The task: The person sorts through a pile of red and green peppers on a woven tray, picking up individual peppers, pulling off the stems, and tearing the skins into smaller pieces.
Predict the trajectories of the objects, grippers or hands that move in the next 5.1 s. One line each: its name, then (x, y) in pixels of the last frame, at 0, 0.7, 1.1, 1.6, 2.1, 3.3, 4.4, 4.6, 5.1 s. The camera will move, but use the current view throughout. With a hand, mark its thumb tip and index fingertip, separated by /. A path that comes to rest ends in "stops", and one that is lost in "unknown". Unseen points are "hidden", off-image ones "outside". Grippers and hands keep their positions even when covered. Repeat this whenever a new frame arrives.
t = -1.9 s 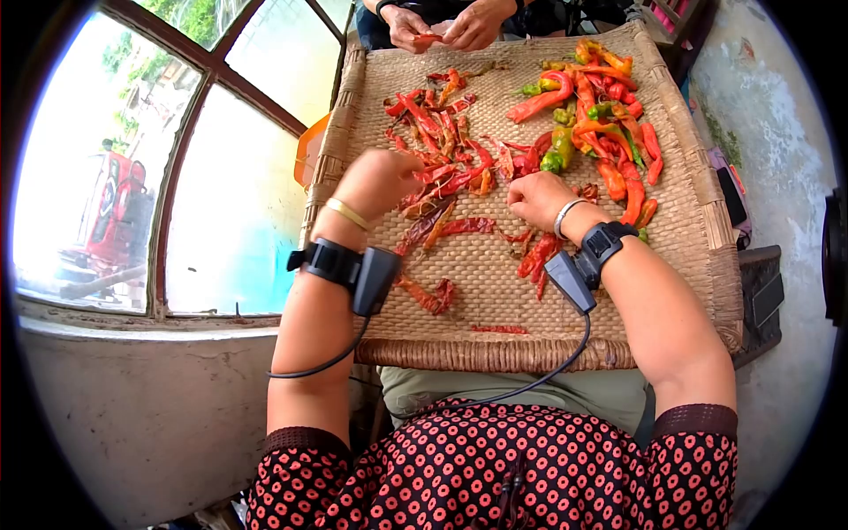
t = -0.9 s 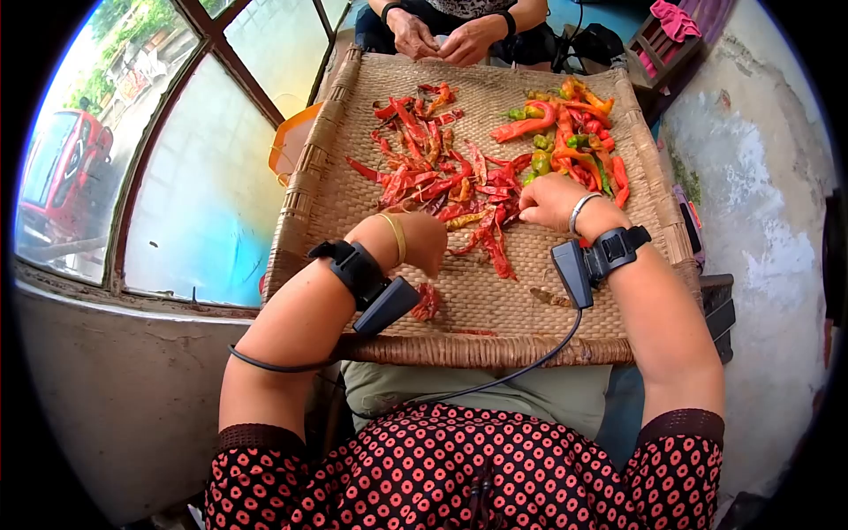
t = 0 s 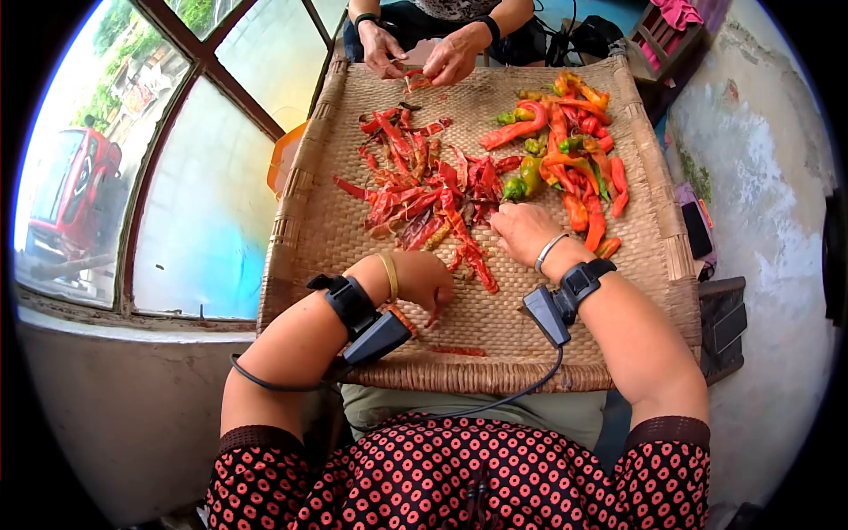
slender orange-red pepper: hidden hidden hidden hidden hidden hidden (442, 205) (356, 116) hidden
slender dried red pepper: hidden hidden hidden hidden (424, 201) (351, 96) hidden hidden hidden
thin dried red pepper: hidden hidden (462, 236) (434, 178) hidden hidden hidden hidden hidden
left hand: (433, 310)/(442, 298) (420, 201)/(419, 184) (457, 234)/(470, 210) (422, 170)/(424, 160) (348, 142)/(339, 123) (350, 133)/(346, 123) (431, 212)/(430, 198) (360, 133)/(349, 116) (321, 139)/(306, 118)
right hand: (506, 231)/(498, 224) (488, 239)/(491, 232) (478, 241)/(470, 241) (474, 227)/(469, 214) (487, 237)/(473, 213) (474, 236)/(471, 219) (474, 214)/(463, 211) (474, 238)/(467, 227) (476, 242)/(468, 233)

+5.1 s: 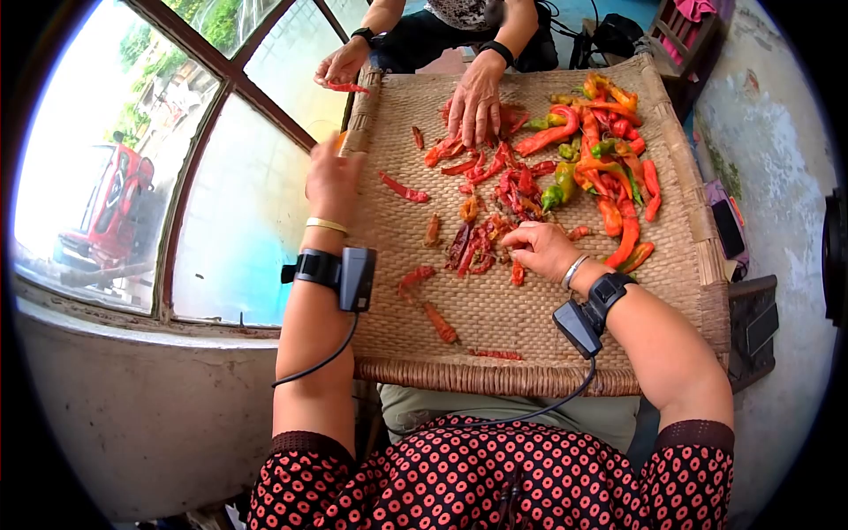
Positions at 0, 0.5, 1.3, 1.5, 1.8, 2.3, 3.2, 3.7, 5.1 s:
bright red pepper piece: hidden hidden (505, 241) (511, 226) (521, 214) (507, 187) (503, 205) stops
dark maroon dried pepper: (460, 244) (466, 242) (481, 247) (485, 245) (484, 248) (480, 246) (479, 244) hidden hidden
left hand: (359, 152)/(342, 132) (466, 248)/(452, 240) (478, 254)/(477, 233) (482, 257)/(482, 235) (477, 260)/(482, 234) (475, 256)/(484, 233) (471, 252)/(466, 241) (416, 183)/(414, 182) (465, 334)/(453, 326)
right hand: (514, 249)/(506, 240) (520, 250)/(512, 240) (517, 239)/(521, 239) (517, 229)/(519, 227) (514, 226)/(513, 218) (494, 193)/(495, 197) (495, 218)/(500, 214) (494, 217)/(499, 213) (496, 224)/(503, 214)

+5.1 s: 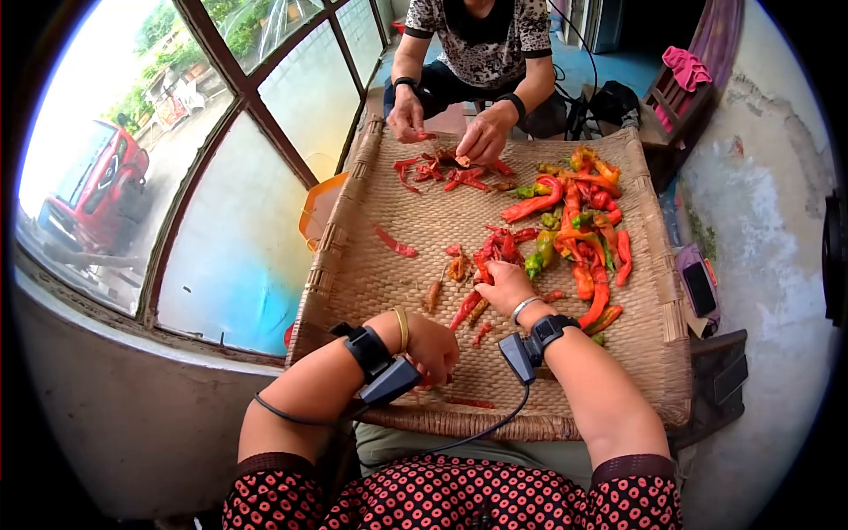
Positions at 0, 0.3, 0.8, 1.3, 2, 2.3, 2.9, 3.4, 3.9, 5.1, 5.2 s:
curved dried red pepper: hidden (428, 382) (431, 284) (302, 186) hidden hidden hidden hidden hidden hidden hidden
bright red pepper piece: (482, 269) (480, 271) (490, 258) (487, 272) (506, 245) (492, 264) stops
tapered dried red pepper: (465, 310) (465, 310) (465, 310) (465, 310) (465, 310) (465, 310) (465, 310) (465, 310) (453, 282) hidden hidden
small brownish dried pepper: (432, 297) (432, 297) (432, 297) (432, 297) (434, 265) (434, 262) (429, 277) hidden hidden hidden hidden
left hand: (442, 380)/(432, 372) (444, 390)/(434, 382) (441, 263)/(430, 260) (304, 184)/(297, 182) (453, 295)/(454, 277) (441, 291)/(443, 280) (423, 265)/(416, 260) (326, 197)/(323, 187) (439, 282)/(437, 276) (389, 231)/(387, 221) (417, 303)/(423, 291)
right hand: (478, 283)/(485, 274) (478, 284)/(483, 274) (477, 257)/(476, 256) (474, 274)/(475, 275) (495, 247)/(504, 249) (489, 268)/(491, 254) (481, 267)/(484, 260) stops

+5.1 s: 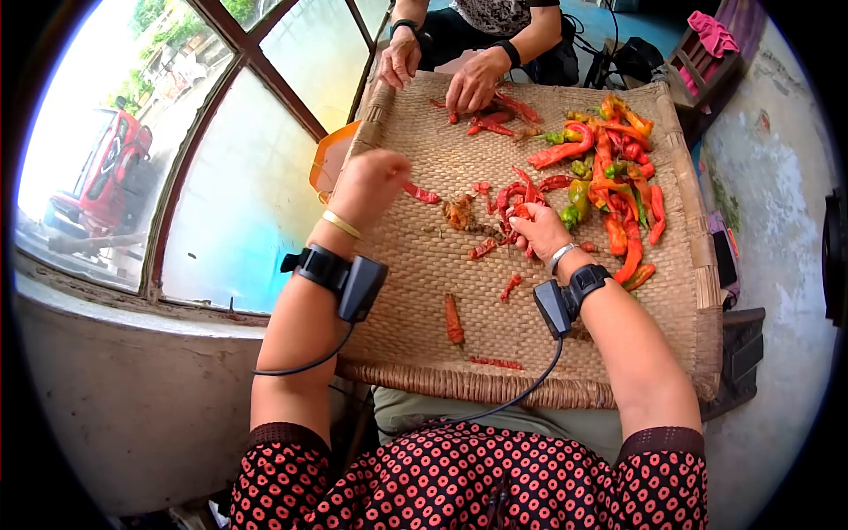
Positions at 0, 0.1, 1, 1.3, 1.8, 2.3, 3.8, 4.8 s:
dried orange pepper with stem: (453, 319) (453, 319) (456, 176) (329, 131) hidden hidden hidden hidden
left hand: (410, 174)/(407, 164) (442, 254)/(448, 240) (436, 175)/(437, 169) (318, 140)/(310, 131) (488, 255)/(485, 240) (504, 277)/(508, 271) (334, 124)/(338, 123) (427, 193)/(435, 171)

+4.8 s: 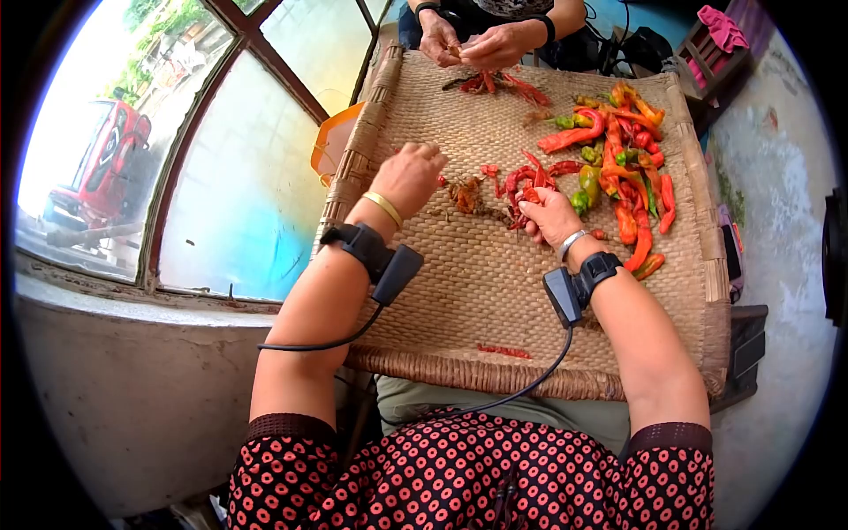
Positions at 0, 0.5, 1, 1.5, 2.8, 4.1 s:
bright red pepper piece: (530, 196) (530, 197) (530, 197) (529, 196) (527, 199) (524, 227)
crumpled yellow-brown pepper: (465, 195) (465, 195) (465, 195) (465, 195) (495, 208) (502, 220)
left hand: (435, 175)/(443, 153) (431, 186)/(437, 183) (386, 116)/(386, 103) (395, 126)/(398, 111) (492, 199)/(495, 194) (501, 218)/(503, 212)
right hand: (520, 200)/(523, 189) (521, 201)/(529, 188) (521, 201)/(527, 189) (520, 200)/(524, 190) (517, 201)/(514, 202) (516, 199)/(510, 206)

